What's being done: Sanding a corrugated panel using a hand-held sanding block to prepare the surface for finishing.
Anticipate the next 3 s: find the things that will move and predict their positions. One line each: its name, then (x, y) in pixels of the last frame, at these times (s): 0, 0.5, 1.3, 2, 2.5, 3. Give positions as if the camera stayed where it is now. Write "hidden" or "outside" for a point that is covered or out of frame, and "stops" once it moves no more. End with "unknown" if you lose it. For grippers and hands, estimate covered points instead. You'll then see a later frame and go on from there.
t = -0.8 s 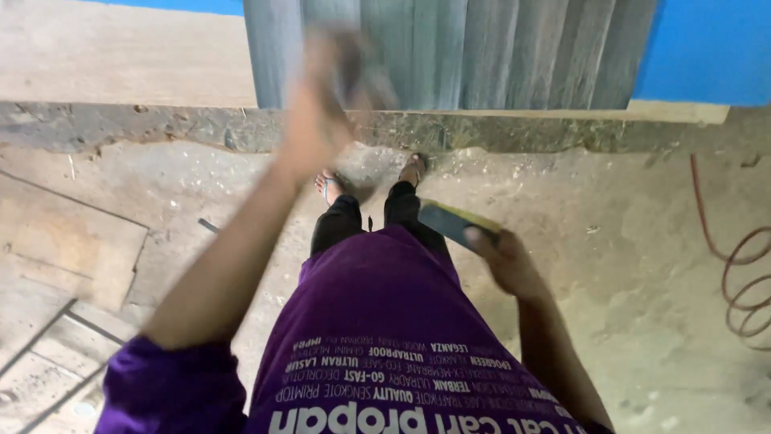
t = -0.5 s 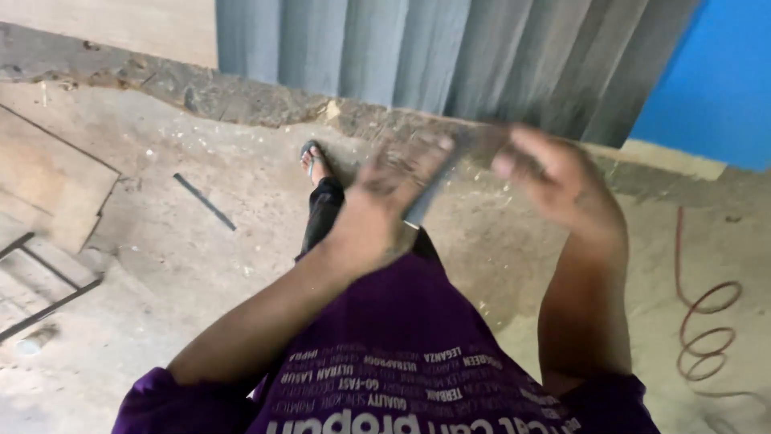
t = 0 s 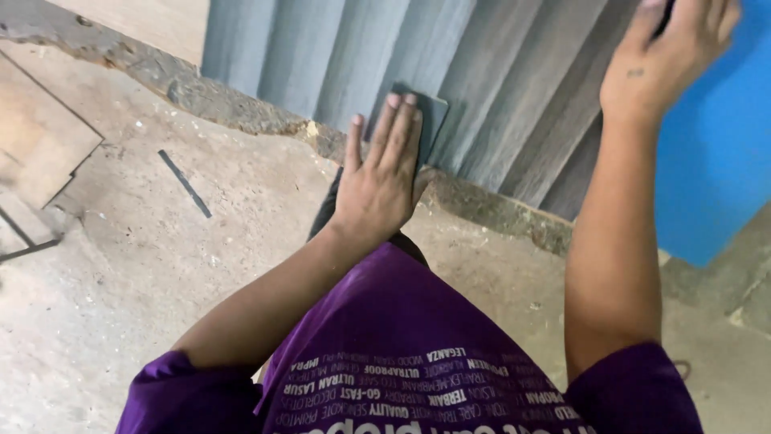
gray sanding pad: (412, 127) (442, 58) outside outside outside hidden
dark sanding block with yellow edge: (562, 114) (687, 12) (707, 4) outside outside outside

